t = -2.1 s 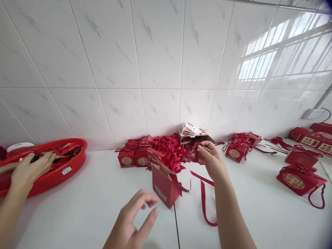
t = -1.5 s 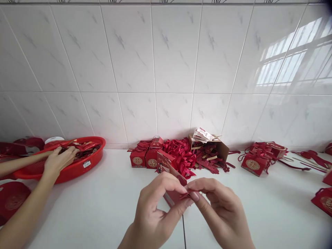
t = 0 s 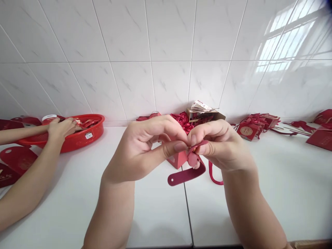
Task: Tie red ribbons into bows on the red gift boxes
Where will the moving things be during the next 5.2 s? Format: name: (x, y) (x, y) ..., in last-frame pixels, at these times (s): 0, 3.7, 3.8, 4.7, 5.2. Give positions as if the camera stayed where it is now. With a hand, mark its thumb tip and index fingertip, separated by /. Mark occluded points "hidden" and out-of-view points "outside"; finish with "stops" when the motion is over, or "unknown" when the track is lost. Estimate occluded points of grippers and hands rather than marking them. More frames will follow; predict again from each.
red gift box with window: (177, 158) (171, 157) (171, 156) (176, 149) (166, 139)
white wedding couple card: hidden (198, 106) (199, 104) (190, 107) (180, 120)
dark red handle strap: (192, 172) (200, 150) stops
left hand: (190, 146)/(194, 150) (163, 141)/(164, 137) unknown
right hand: (195, 152)/(196, 153) (199, 112)/(203, 109) (201, 110)/(204, 107) (199, 105)/(204, 102) (192, 110)/(190, 105)

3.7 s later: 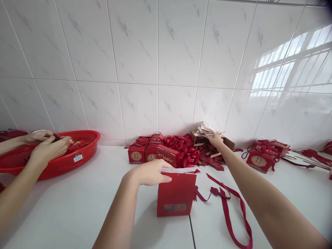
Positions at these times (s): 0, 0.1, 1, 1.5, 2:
red gift box with window: (176, 194) (177, 194) (185, 191) (173, 177) (183, 188)
white wedding couple card: (205, 129) (206, 127) (203, 135) (194, 154) (186, 163)
right hand: (206, 135)/(210, 132) (208, 133)/(212, 131) (215, 135)/(219, 131) (210, 143)/(207, 138) (196, 147)/(204, 142)

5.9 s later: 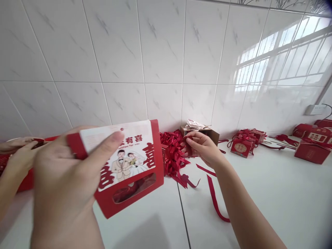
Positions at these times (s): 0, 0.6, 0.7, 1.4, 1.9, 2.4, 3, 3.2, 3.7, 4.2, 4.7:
red gift box with window: hidden (158, 170) (157, 170) (165, 168) (168, 168) (167, 169) (175, 175) (185, 159) (183, 165) (153, 157) (157, 163)
white wedding couple card: hidden (166, 162) (165, 162) (175, 165) (177, 165) (179, 168) (187, 170) (200, 171) (197, 180) (153, 154) (160, 163)
dark red handle strap: (188, 149) (190, 171) (190, 171) (198, 170) (202, 170) (204, 173) (202, 169) (209, 175) (207, 185) (166, 150) (194, 151)
right hand: (187, 139)/(186, 139) (192, 165)/(191, 162) (192, 164)/(191, 163) (198, 167)/(198, 168) (200, 169)/(203, 168) (204, 172)/(205, 174) (199, 168)/(212, 167) (201, 180)/(210, 165) (202, 195)/(217, 185) (183, 170)/(187, 156) (215, 149)/(217, 147)

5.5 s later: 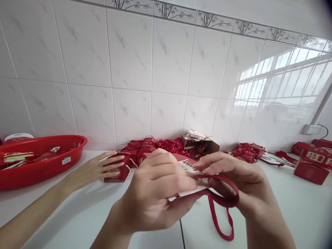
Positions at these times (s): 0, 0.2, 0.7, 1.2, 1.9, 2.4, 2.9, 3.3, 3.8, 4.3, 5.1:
red gift box with window: (184, 168) (184, 168) (185, 170) (184, 166) (187, 172) (189, 168) (189, 169) (189, 171) (176, 180) (174, 194) (191, 200)
white wedding couple card: (191, 191) (190, 188) (187, 185) (186, 182) (185, 183) (185, 196) (184, 192) (182, 191) (175, 182) (179, 183) (183, 184)
dark red handle strap: (228, 190) (228, 189) (228, 194) (228, 196) (227, 208) (233, 221) (232, 222) (228, 219) (207, 173) (193, 157) (187, 146)
left hand: (198, 190)/(206, 197) (198, 187)/(204, 194) (197, 186)/(202, 192) (199, 181)/(209, 184) (205, 191)/(202, 183) (206, 196)/(206, 193) (205, 199)/(211, 189) (198, 191)/(202, 193) (186, 178)/(190, 181) (181, 167)/(180, 171) (182, 160)/(181, 158)
right hand: (211, 182)/(208, 177) (210, 182)/(206, 175) (212, 183)/(207, 182) (212, 184)/(208, 184) (219, 199)/(215, 195) (214, 210)/(217, 208) (214, 211)/(217, 210) (211, 206)/(213, 204) (188, 187)/(189, 175) (189, 164)/(188, 170) (197, 167)/(195, 158)

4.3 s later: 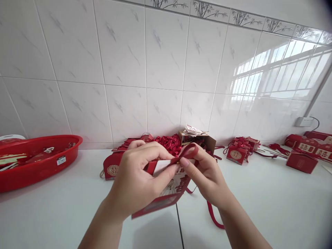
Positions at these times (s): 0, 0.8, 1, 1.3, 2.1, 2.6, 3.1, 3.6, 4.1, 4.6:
red gift box with window: (163, 190) (179, 196) (180, 195) (181, 193) (183, 187) (192, 196) (235, 132) (266, 158) stops
white wedding couple card: (171, 178) (178, 180) (178, 180) (179, 178) (181, 176) (189, 179) (234, 166) (265, 157) stops
dark red handle strap: (187, 153) (180, 142) (180, 141) (180, 141) (183, 143) (188, 154) (227, 160) (260, 165) stops
red gift box with cartoon bride and groom: hidden hidden hidden hidden hidden hidden (159, 164) (156, 162) (153, 158) (163, 168)
left hand: (175, 163)/(173, 166) (175, 156)/(174, 154) (175, 156)/(175, 154) (177, 153)/(174, 146) (180, 154)/(183, 148) (173, 156)/(170, 146) (159, 145)/(155, 142) (153, 149)/(147, 140) (157, 157)/(147, 148) (165, 156)/(161, 152)
right hand: (183, 159)/(182, 165) (190, 162)/(189, 153) (189, 162)/(188, 154) (188, 160)/(188, 153) (189, 159)/(190, 153) (193, 158)/(194, 165) (226, 138)/(231, 132) (175, 159)/(178, 150) (167, 164)/(173, 150) (172, 154)/(170, 154)

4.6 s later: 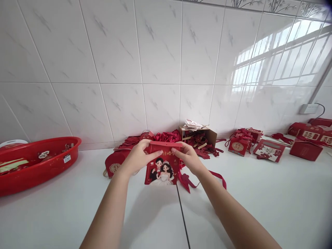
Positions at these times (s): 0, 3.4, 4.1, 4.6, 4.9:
red gift box with cartoon bride and groom: (162, 164) hidden hidden (171, 171) (172, 171)
dark red handle strap: hidden (197, 125) (216, 188) (208, 220) (206, 220)
right hand: (171, 150)/(169, 150) (198, 126)/(199, 122) (220, 156)/(223, 152) (205, 175)/(207, 169) (204, 177)/(209, 174)

